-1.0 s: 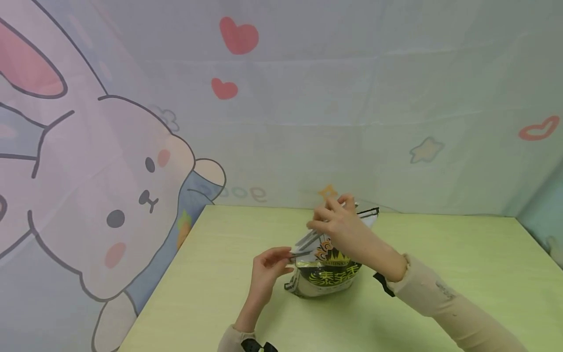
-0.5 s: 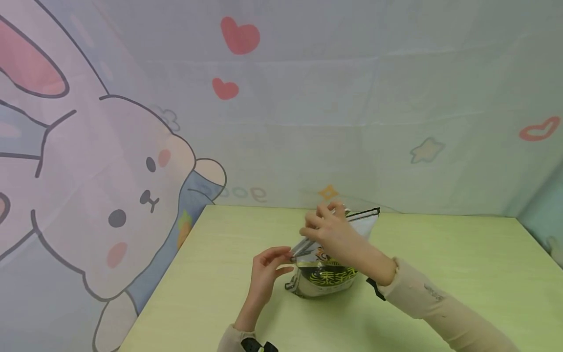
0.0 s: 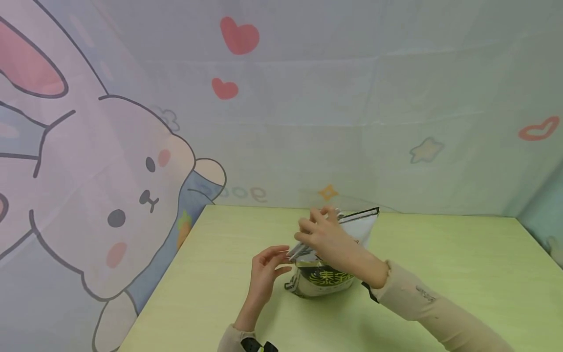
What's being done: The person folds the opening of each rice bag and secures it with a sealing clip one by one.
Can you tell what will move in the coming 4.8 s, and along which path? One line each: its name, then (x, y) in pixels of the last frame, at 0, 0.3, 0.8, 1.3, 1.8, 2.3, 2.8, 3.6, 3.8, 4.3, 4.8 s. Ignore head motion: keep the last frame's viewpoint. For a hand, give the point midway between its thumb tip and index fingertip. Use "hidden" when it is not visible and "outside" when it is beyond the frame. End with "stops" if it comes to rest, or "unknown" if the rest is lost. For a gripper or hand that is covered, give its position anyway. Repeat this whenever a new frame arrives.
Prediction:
gray and white sealing clip: (301, 248) (301, 249) (296, 251) (295, 252) (295, 251) (302, 243) (305, 239) stops
right hand: (303, 235) (299, 236) (295, 241) (294, 244) (293, 241) (301, 234) (315, 214) (320, 217) stops

